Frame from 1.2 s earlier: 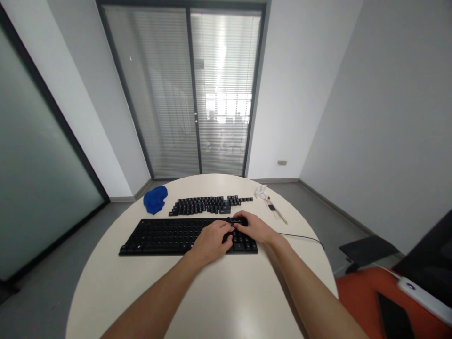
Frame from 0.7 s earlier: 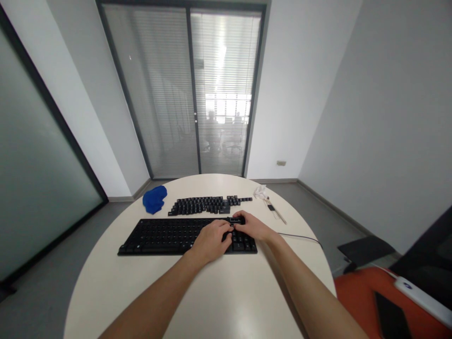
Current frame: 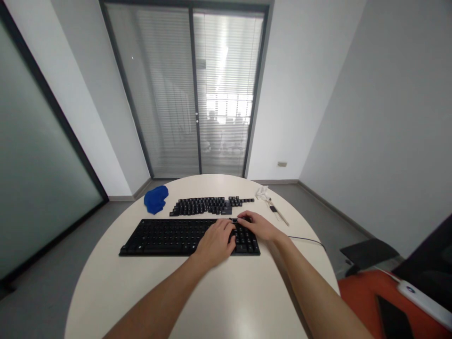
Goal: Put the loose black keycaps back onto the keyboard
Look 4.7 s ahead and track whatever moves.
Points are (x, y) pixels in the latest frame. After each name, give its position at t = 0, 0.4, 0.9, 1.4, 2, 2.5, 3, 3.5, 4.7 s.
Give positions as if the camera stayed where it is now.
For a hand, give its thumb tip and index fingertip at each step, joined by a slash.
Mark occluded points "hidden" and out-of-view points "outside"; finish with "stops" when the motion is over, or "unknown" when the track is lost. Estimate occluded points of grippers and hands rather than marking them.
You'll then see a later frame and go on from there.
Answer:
black keycap: (253, 200) (253, 200) (253, 201) (257, 213) (253, 220) (251, 225) (250, 224) hidden hidden
right hand: (240, 220)/(239, 217) (252, 210)/(256, 200) (254, 206)/(253, 200) (259, 214)/(256, 212) (251, 219)/(249, 222) (250, 224)/(250, 224) (250, 224)/(249, 225) (251, 221)/(248, 220) (250, 224)/(248, 219)

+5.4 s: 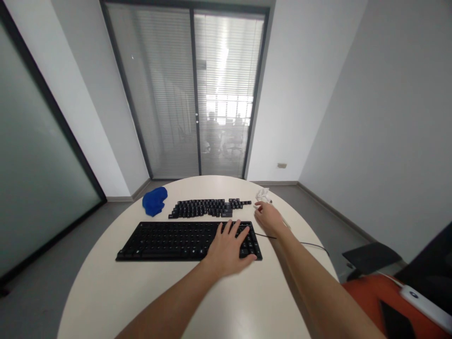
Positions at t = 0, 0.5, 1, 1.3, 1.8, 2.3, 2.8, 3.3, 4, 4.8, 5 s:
black keycap: (249, 202) (252, 204) (260, 210) (259, 221) (260, 222) (258, 220) (249, 226) (247, 226) (248, 228) hidden hidden
left hand: (257, 257)/(250, 228) (256, 257)/(249, 227) (256, 256)/(248, 227) (256, 256)/(247, 227) (255, 256)/(246, 228) (254, 255)/(247, 228) (245, 245)/(243, 230) (246, 246)/(243, 229) (248, 249)/(247, 229) (251, 251)/(247, 230) (251, 251)/(246, 229)
right hand: (257, 211)/(256, 204) (254, 207)/(252, 204) (260, 212)/(259, 210) (257, 218)/(258, 220) (258, 221)/(259, 223) (256, 218)/(256, 219) (248, 227)/(246, 225) (247, 228)/(244, 225) (246, 223)/(244, 222) (246, 223)/(244, 221) (250, 215)/(248, 214)

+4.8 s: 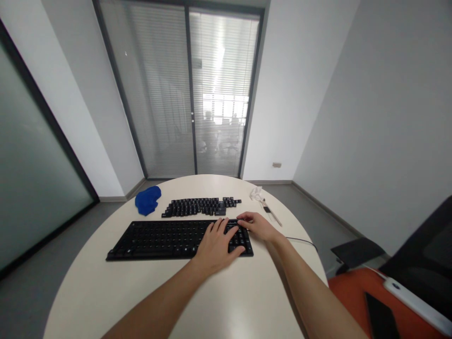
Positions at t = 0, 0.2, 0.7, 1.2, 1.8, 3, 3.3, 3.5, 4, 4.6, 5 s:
black keycap: (239, 201) (239, 201) (240, 201) (244, 213) (235, 221) (233, 224) (233, 224) (233, 224) (233, 224) (233, 226) hidden
left hand: (242, 248)/(238, 228) (242, 248)/(238, 226) (242, 247)/(235, 224) (239, 248)/(233, 225) (233, 242)/(230, 226) (232, 242)/(230, 224) (232, 242)/(230, 224) (232, 242)/(230, 224) (233, 242)/(233, 223) (232, 242)/(233, 225) (233, 242)/(234, 226)
right hand: (238, 221)/(236, 219) (242, 213)/(241, 212) (242, 205)/(241, 199) (247, 215)/(246, 212) (236, 224)/(234, 220) (235, 224)/(233, 224) (234, 223)/(233, 224) (234, 223)/(232, 224) (235, 223)/(233, 224) (236, 219)/(234, 221) (235, 221)/(232, 220)

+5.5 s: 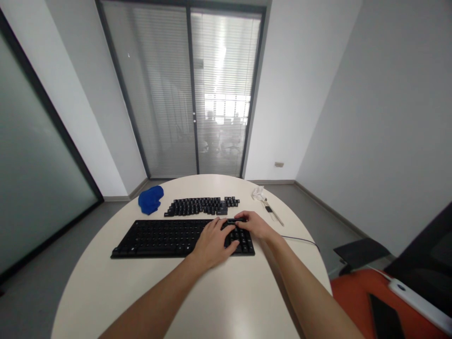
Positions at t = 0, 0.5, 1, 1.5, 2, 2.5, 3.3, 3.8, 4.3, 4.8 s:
black keycap: (237, 202) (237, 202) (239, 201) (236, 207) (231, 221) stops
right hand: (236, 223)/(235, 219) (243, 209)/(241, 204) (241, 203)/(239, 201) (238, 207)/(236, 205) (233, 223)/(229, 222) (232, 225)/(230, 224) (232, 225)/(231, 226) (232, 224)/(230, 225) stops

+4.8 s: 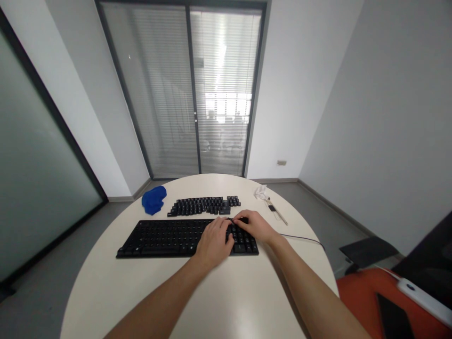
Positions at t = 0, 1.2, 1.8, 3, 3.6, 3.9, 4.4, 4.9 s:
black keyboard: (188, 237) (188, 237) (188, 237) (188, 237) (188, 237) (188, 237) (191, 237) (203, 239)
left hand: (230, 234)/(233, 225) (233, 235)/(235, 227) (232, 235)/(235, 228) (232, 234)/(235, 227) (233, 235)/(235, 229) (231, 235)/(233, 227) (220, 229)/(224, 223) (232, 238)/(231, 223)
right hand: (235, 221)/(233, 222) (236, 223)/(234, 224) (235, 223)/(234, 225) (235, 223)/(234, 225) (236, 224)/(234, 225) (237, 223)/(234, 222) (240, 226)/(240, 222) (251, 213)/(250, 215)

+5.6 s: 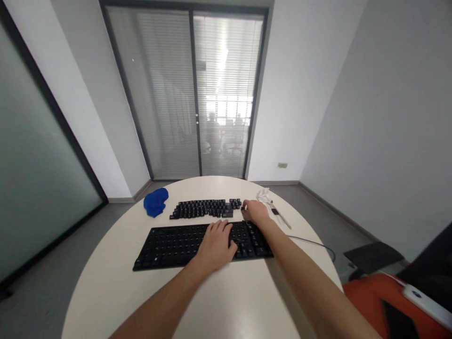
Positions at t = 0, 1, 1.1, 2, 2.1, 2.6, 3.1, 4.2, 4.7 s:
black keycap: (243, 207) (246, 229) (246, 229) (245, 227) (246, 228) (247, 233) hidden hidden hidden
black keycap: hidden hidden hidden hidden hidden (239, 207) (239, 207) (239, 207) (240, 217)
left hand: (232, 241)/(234, 226) (235, 242)/(236, 227) (235, 243)/(238, 228) (239, 245)/(244, 232) (240, 247)/(246, 233) (244, 251)/(247, 236) (246, 254)/(246, 237) (245, 251)/(239, 228) (235, 242)/(236, 228)
right hand: (245, 210)/(243, 207) (247, 232)/(245, 229) (247, 233)/(245, 230) (247, 229)/(245, 228) (248, 226)/(246, 227) (247, 231)/(246, 231) (248, 232)/(246, 232) (240, 211)/(239, 207) (242, 219)/(241, 218)

